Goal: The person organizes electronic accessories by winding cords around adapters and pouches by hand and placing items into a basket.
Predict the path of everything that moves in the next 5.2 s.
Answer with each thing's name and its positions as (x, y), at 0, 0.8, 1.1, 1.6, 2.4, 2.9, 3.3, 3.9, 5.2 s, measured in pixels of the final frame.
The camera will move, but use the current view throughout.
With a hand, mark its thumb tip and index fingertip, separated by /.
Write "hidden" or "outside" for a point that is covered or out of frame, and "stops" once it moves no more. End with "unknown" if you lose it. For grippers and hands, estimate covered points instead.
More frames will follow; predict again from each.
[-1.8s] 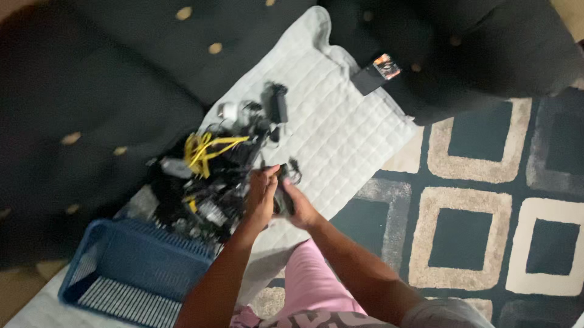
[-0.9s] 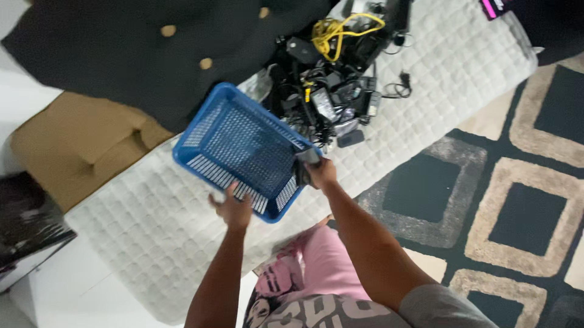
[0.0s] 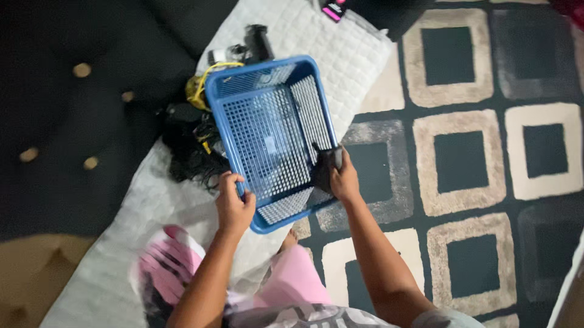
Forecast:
blue plastic basket: (272, 144) (226, 64) (254, 69) (294, 102) (263, 125) (288, 135) (313, 123) (289, 142) (289, 142)
grey pouch wrapped with black cord: (327, 168) (334, 119) (347, 129) (352, 173) (302, 176) (326, 198) (289, 143) (268, 145) (271, 151)
left hand: (246, 190)/(239, 177) (204, 108)/(201, 78) (221, 106)/(226, 82) (251, 107)/(260, 81) (230, 110)/(241, 75) (253, 120)/(262, 76) (275, 100)/(286, 79) (225, 115)/(233, 103) (96, 150)/(105, 149)
right hand: (335, 164)/(343, 141) (329, 118)/(334, 104) (341, 128)/(353, 116) (348, 167)/(363, 158) (301, 178)/(323, 160) (323, 197)/(357, 173) (277, 145)/(282, 115) (243, 132)/(265, 118) (294, 250)/(295, 249)

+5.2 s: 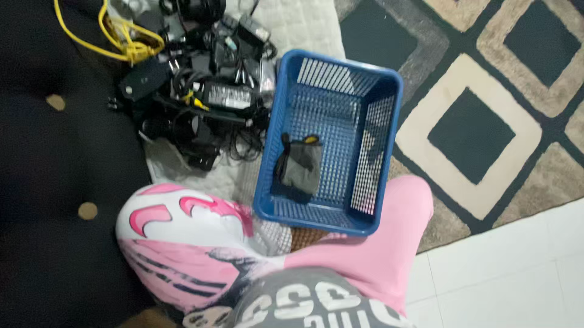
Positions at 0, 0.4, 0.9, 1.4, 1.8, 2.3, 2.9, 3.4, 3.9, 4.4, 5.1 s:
grey pouch wrapped with black cord: (299, 168) (299, 168) (298, 168) (288, 171) (298, 141) (290, 121) (295, 138) (300, 154) stops
black plug adapter with thin cord: (253, 32) (253, 32) (253, 32) (253, 32) (253, 32) (253, 32) (232, 88) (292, 217) (290, 193) (291, 189) (297, 193)
left hand: (177, 316)/(176, 306) (189, 314)/(186, 304) (232, 196)/(231, 183) (260, 132)/(264, 116) (266, 126)/(262, 117) (280, 87)/(278, 69) (246, 84)/(244, 73) (280, 167)/(276, 146) (292, 177)/(286, 158) (296, 183)/(291, 172) (293, 178)/(287, 176)
right hand: (380, 227)/(379, 226) (434, 229)/(433, 226) (301, 181)/(297, 151) (284, 159)/(286, 148) (291, 138)/(294, 130) (268, 127)/(288, 108) (286, 153)/(290, 135) (298, 169)/(291, 154) (311, 169)/(314, 152) (300, 179)/(298, 166) (312, 167)/(310, 164)

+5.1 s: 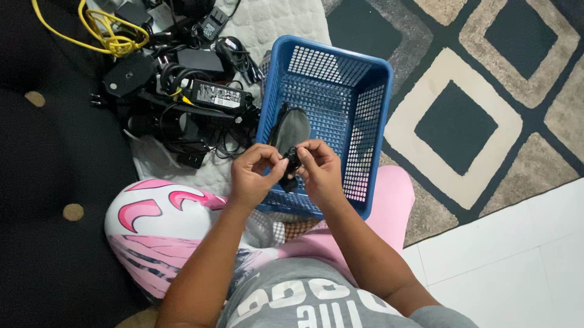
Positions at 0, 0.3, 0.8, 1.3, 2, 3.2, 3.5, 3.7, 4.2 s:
black plug adapter with thin cord: (289, 178) (286, 167) (283, 176) (279, 174) (280, 162) (287, 165) (286, 177) (284, 168) (277, 165)
left hand: (284, 162)/(279, 160) (285, 160)/(279, 146) (288, 157)/(284, 154) (279, 156)/(277, 154) (297, 162)/(290, 149) (284, 147)/(284, 143) (294, 157)/(291, 154) (286, 151)/(281, 147) (288, 151)/(286, 146)
right hand: (303, 151)/(300, 149) (319, 138)/(317, 136) (309, 151)/(306, 145) (301, 156)/(299, 141) (299, 157)/(295, 144) (299, 160)/(300, 146) (304, 154)/(299, 146) (299, 153)/(302, 138) (293, 149)/(298, 142)

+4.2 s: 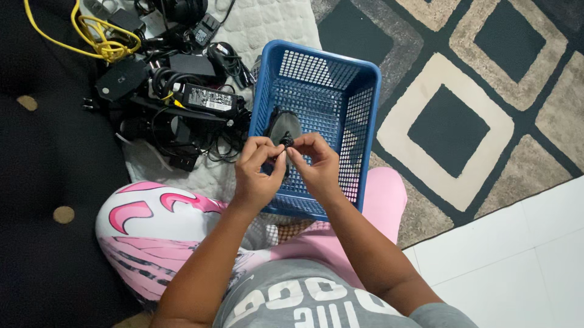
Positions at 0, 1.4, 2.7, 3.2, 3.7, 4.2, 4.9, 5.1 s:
black plug adapter with thin cord: (272, 167) (273, 173) (286, 181) (283, 176) (276, 167) (290, 165) (277, 160) (280, 164)
left hand: (283, 153)/(280, 148) (274, 152)/(275, 138) (283, 149)/(279, 149) (277, 142)/(278, 144) (269, 139)/(275, 138) (259, 141)/(259, 130) (253, 133)/(257, 136) (279, 150)/(273, 145)
right hand: (289, 151)/(293, 144) (291, 154)/(290, 142) (287, 152)/(289, 145) (297, 145)/(299, 143) (286, 158)/(287, 153) (301, 164)/(294, 149) (285, 159)/(285, 144) (290, 141)/(293, 132)

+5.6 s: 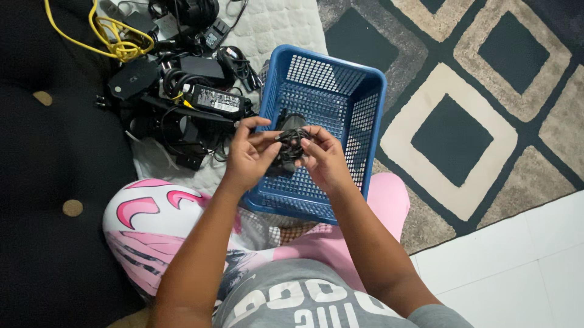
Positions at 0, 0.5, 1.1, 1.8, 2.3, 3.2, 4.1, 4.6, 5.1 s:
black plug adapter with thin cord: (284, 163) (293, 175) (296, 154) (274, 159) (276, 162) (268, 173) (274, 164) (267, 161) (271, 158)
left hand: (278, 146)/(268, 125) (285, 164)/(280, 151) (277, 152)/(275, 151) (284, 150)/(279, 150) (262, 128)/(268, 128) (273, 128)/(265, 129) (273, 121)/(266, 126) (265, 126)/(256, 135) (272, 131)/(261, 141)
right hand: (303, 141)/(301, 133) (299, 143)/(297, 139) (306, 137)/(308, 134) (289, 156)/(288, 147) (299, 169)/(304, 164) (287, 148)/(294, 139) (328, 140)/(337, 145) (309, 137)/(315, 125) (280, 155)/(280, 143)

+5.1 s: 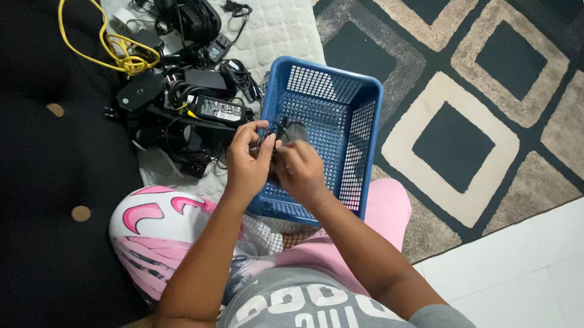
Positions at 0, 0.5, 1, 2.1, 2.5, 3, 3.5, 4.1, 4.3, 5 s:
black plug adapter with thin cord: (271, 162) (278, 166) (280, 164) (277, 160) (280, 166) (278, 167) (283, 173) (260, 144) (280, 166) (265, 175)
left hand: (272, 136)/(262, 146) (258, 124)/(258, 134) (266, 129)/(264, 138) (280, 143)/(270, 148) (287, 144)/(275, 147) (269, 135)/(271, 136) (269, 131)/(270, 134) (257, 128)/(251, 127) (274, 134)/(265, 130) (221, 104)/(235, 108)
right hand: (280, 159)/(279, 148) (329, 158)/(331, 148) (370, 139)/(351, 126) (287, 169)/(293, 147) (290, 161)/(293, 155) (296, 163)/(308, 169) (343, 135)/(325, 149) (337, 131)/(331, 125) (301, 163)/(311, 121) (277, 186)/(271, 136)

